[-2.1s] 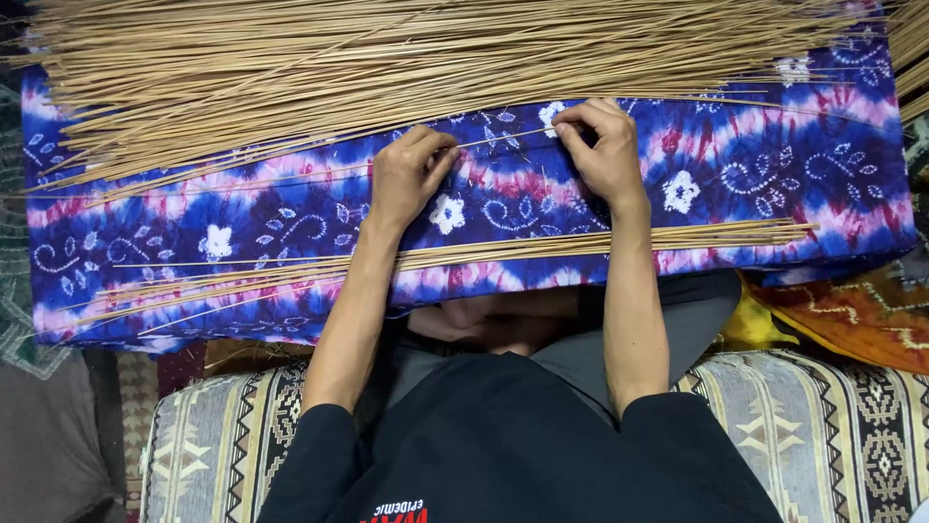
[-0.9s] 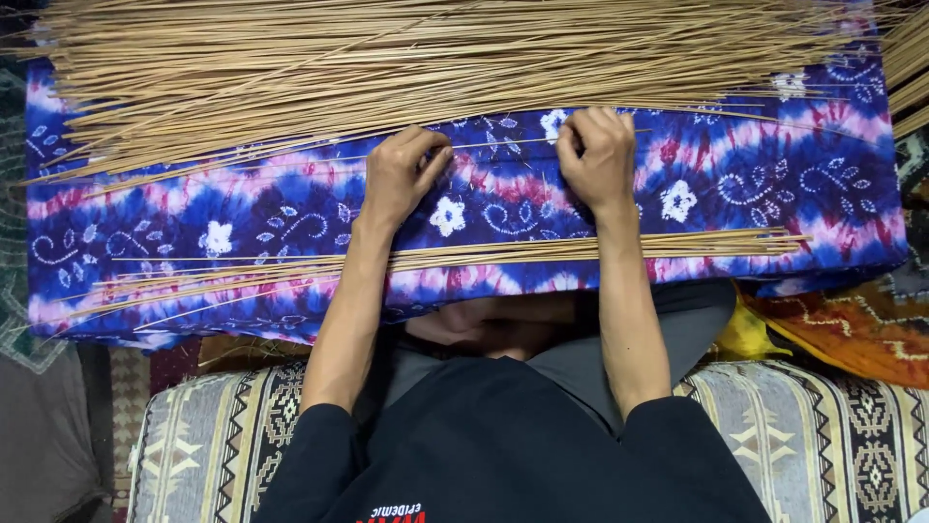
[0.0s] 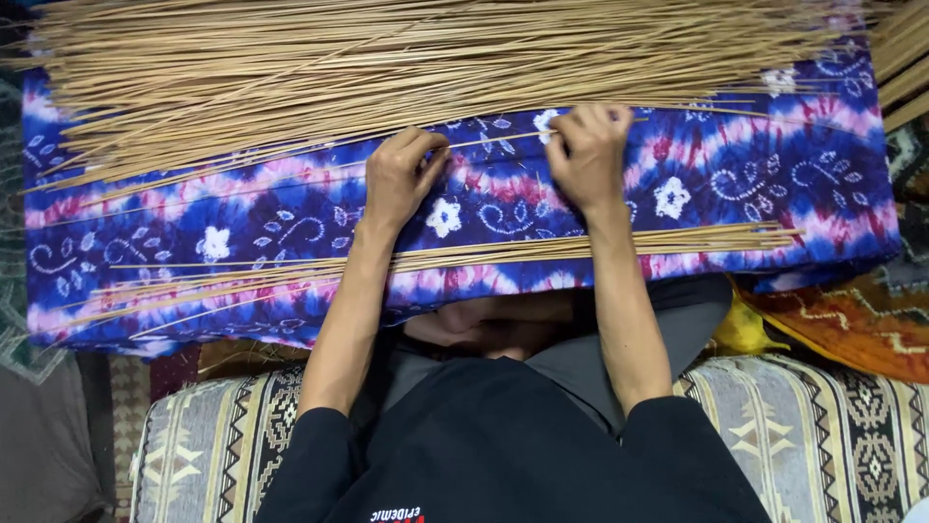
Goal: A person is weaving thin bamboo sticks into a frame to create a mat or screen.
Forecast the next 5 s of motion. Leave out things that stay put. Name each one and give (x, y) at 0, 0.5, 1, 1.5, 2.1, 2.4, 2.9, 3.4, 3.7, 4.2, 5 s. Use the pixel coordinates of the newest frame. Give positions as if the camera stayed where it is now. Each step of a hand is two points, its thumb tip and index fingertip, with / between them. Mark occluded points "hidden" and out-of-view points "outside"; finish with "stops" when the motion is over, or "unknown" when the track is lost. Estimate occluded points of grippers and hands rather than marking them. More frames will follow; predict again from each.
thin bamboo stick: (298, 170) (327, 159) (297, 168) (295, 167) (324, 166) (329, 170) (335, 170) (373, 165) (381, 167) stops
left hand: (448, 152)/(448, 147) (439, 143)/(434, 139) (445, 146)/(441, 141) (442, 148)/(442, 146) (442, 152)/(442, 150) (453, 158)/(452, 157) (456, 158)/(456, 154) (453, 157)/(452, 153) (459, 160)/(457, 158) (452, 156)/(450, 154) (459, 164)/(464, 159)
right hand: (557, 136)/(551, 132) (604, 110)/(601, 105) (561, 124)/(559, 127) (554, 130)/(556, 133) (567, 125)/(572, 136) (529, 143)/(538, 150) (514, 142)/(537, 145) (518, 147)/(539, 147) (507, 150)/(528, 150) (511, 147)/(527, 148) (504, 160)/(518, 159)

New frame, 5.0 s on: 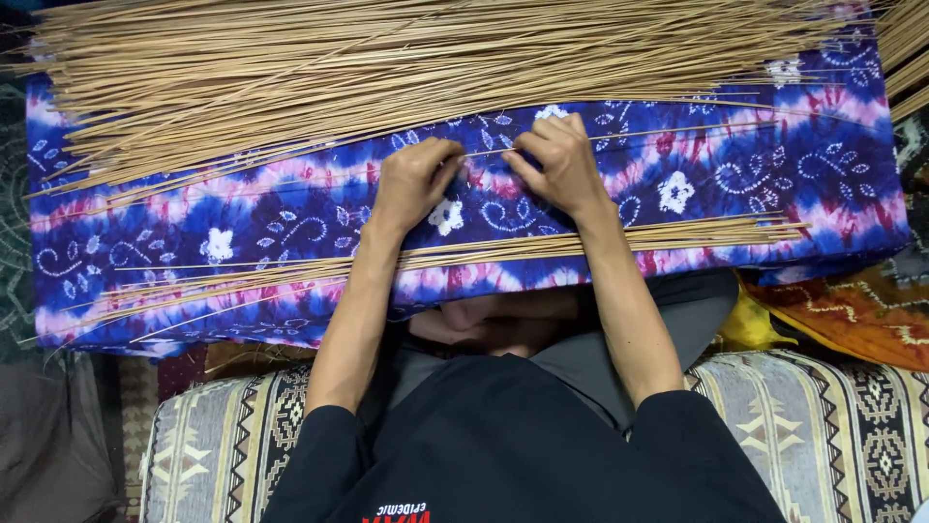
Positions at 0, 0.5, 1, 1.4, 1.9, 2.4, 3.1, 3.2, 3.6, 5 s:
thin bamboo stick: (385, 164) (387, 167) (414, 159) (444, 153) (490, 140) (510, 142) (539, 144) (545, 145) (552, 145) (541, 120)
left hand: (462, 160)/(466, 155) (463, 160)/(464, 156) (457, 159)/(454, 153) (460, 159)/(458, 154) (453, 153)/(454, 148) (453, 155)/(456, 152) (418, 161)/(419, 158) (441, 163)/(441, 159) (435, 163)/(435, 158) (371, 190)/(373, 187)
right hand: (507, 156)/(521, 154) (508, 152)/(514, 153) (519, 150)/(524, 150) (516, 147)/(522, 147) (528, 140)/(534, 140) (519, 147)/(523, 145) (515, 148)/(518, 148) (492, 155)/(496, 154) (506, 156)/(509, 154) (429, 169)/(436, 175)

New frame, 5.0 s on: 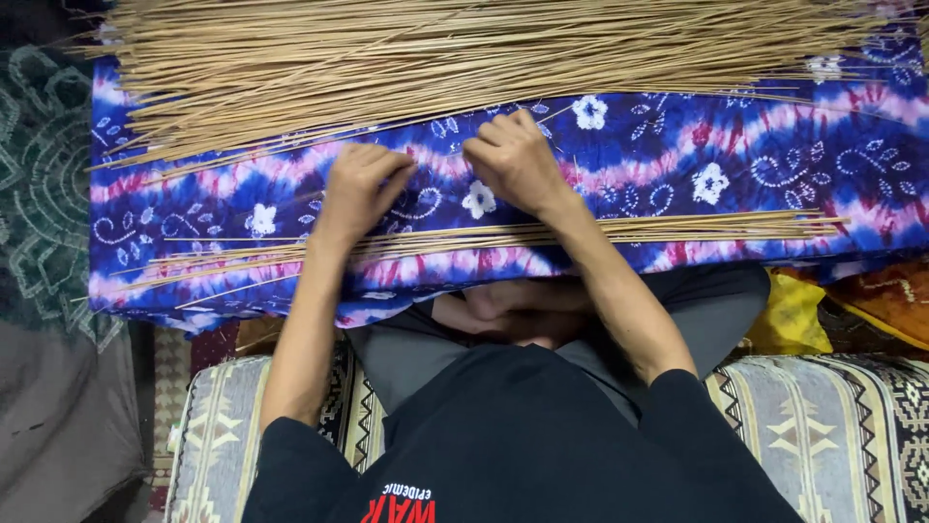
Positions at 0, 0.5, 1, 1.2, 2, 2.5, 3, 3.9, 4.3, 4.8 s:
thin bamboo stick: (581, 103) (555, 127) (552, 138) (595, 145) (531, 174) (488, 183) (435, 198) (369, 209) (337, 205) (315, 205)
left hand: (412, 168)/(414, 165) (180, 169)/(181, 166) (407, 165)/(411, 157) (357, 171)/(367, 159) (449, 185)/(454, 183) (472, 186)/(474, 185) (485, 196)/(488, 192) (497, 200)/(502, 195) (495, 200)/(500, 193) (507, 195)/(512, 191)
right hand: (468, 151)/(475, 157) (486, 133)/(495, 137) (445, 155)/(449, 157) (535, 151)/(539, 154) (508, 178)/(511, 182) (519, 185)/(523, 188) (528, 189)/(533, 194) (556, 190)/(563, 194) (563, 186)/(570, 191) (596, 185)/(600, 187)

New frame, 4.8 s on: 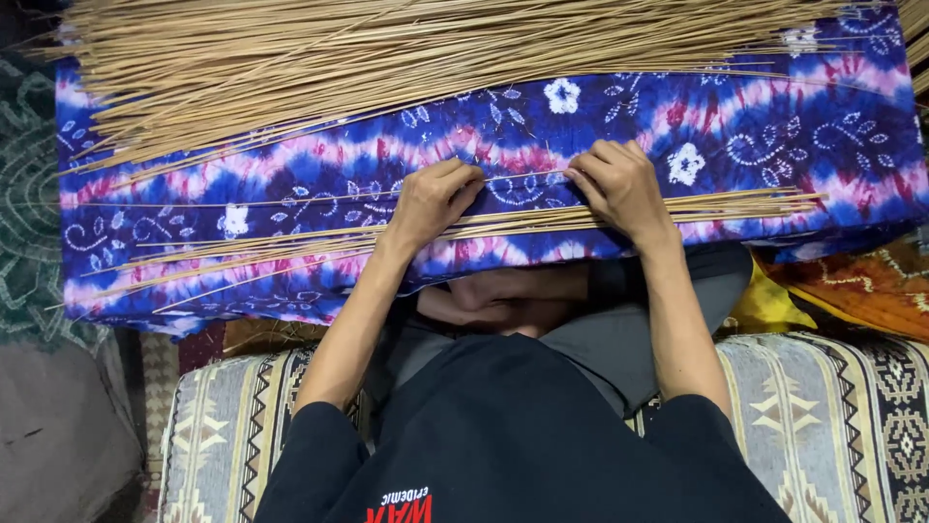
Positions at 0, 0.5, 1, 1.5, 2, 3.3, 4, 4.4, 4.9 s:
thin bamboo stick: (283, 200) (268, 207) (295, 191) (320, 174) (345, 167) (479, 138) (434, 148) (397, 156) (348, 160)
left hand: (480, 184)/(484, 179) (474, 180)/(478, 176) (477, 163)/(482, 160) (471, 142)/(476, 141) (472, 143)/(476, 139) (461, 143)/(464, 141) (478, 149)/(481, 146) (477, 150)/(480, 150) (474, 150)/(475, 145)
right hand: (570, 170)/(574, 172) (670, 122)/(673, 139) (503, 158)/(502, 138) (527, 130)/(528, 127) (518, 138)/(519, 138) (544, 132)/(549, 134) (504, 146)/(510, 148) (505, 149)/(508, 151) (507, 143)/(514, 145)

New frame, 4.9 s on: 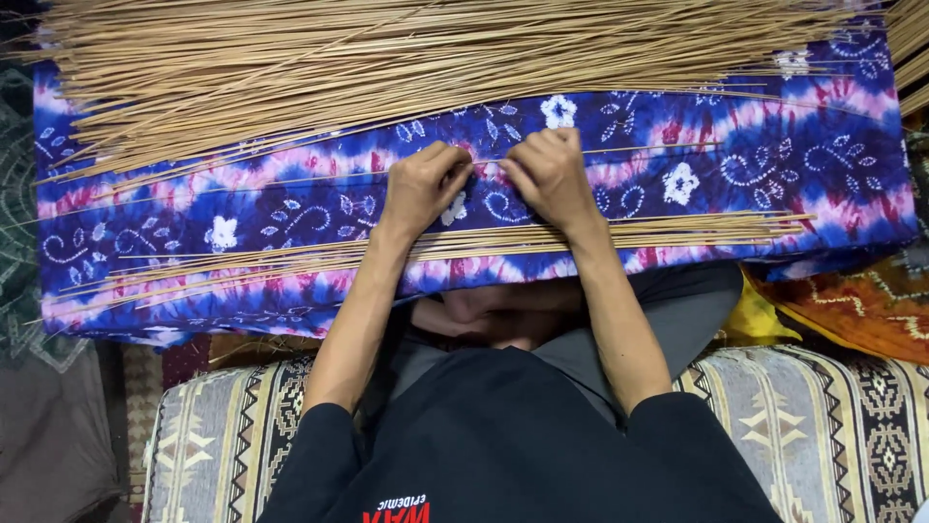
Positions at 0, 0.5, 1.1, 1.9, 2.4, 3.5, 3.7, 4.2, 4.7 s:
thin bamboo stick: (341, 177) (346, 178) (306, 186) (266, 190) (302, 174) (423, 159) (437, 166) (482, 159) (504, 155)
left hand: (469, 168)/(471, 164) (461, 164)/(459, 161) (454, 168)/(456, 162) (454, 164)/(457, 162) (450, 155)/(451, 153) (457, 158)/(449, 160) (477, 164)/(467, 166) (465, 164)/(456, 165) (456, 162)/(446, 166)
right hand: (503, 162)/(510, 164) (531, 148)/(535, 155) (520, 154)/(543, 154) (584, 115)/(600, 148) (541, 142)/(553, 141) (529, 151)/(551, 158) (500, 163)/(522, 168) (514, 157)/(536, 163) (521, 154)/(542, 159)

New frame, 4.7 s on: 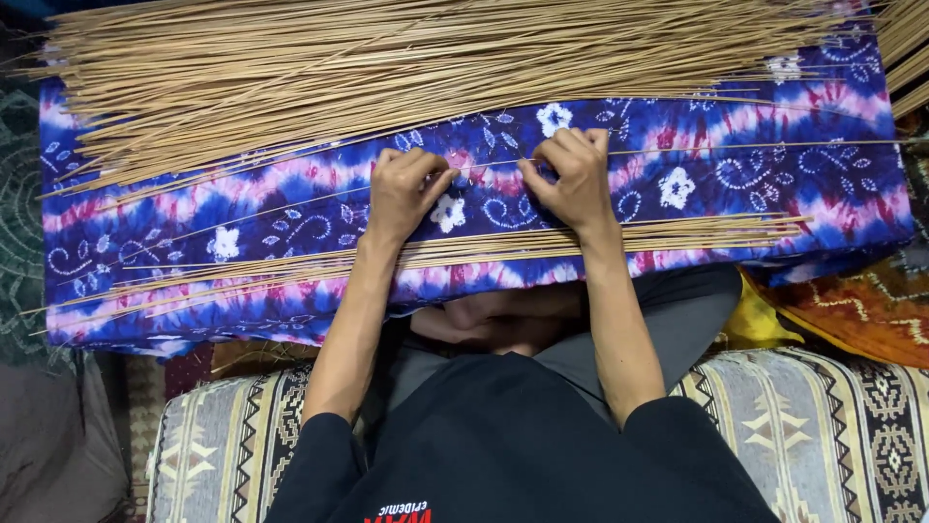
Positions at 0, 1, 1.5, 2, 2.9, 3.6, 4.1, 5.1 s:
thin bamboo stick: (501, 163) (523, 166) (525, 165) (530, 164) (523, 165) (535, 162) (528, 170) (415, 204)
left hand: (454, 171)/(444, 175) (463, 179)/(455, 179) (461, 177)/(453, 178) (354, 190)/(345, 193) (68, 219)/(95, 237) (417, 181)/(421, 176) (460, 181)/(457, 181) (457, 205)/(452, 205)
right hand: (518, 162)/(539, 166) (504, 172)/(522, 175) (508, 170)/(526, 171) (501, 170)/(517, 176) (494, 171)/(507, 171) (506, 165)/(515, 168) (498, 172)/(509, 177) (512, 197)/(524, 199)

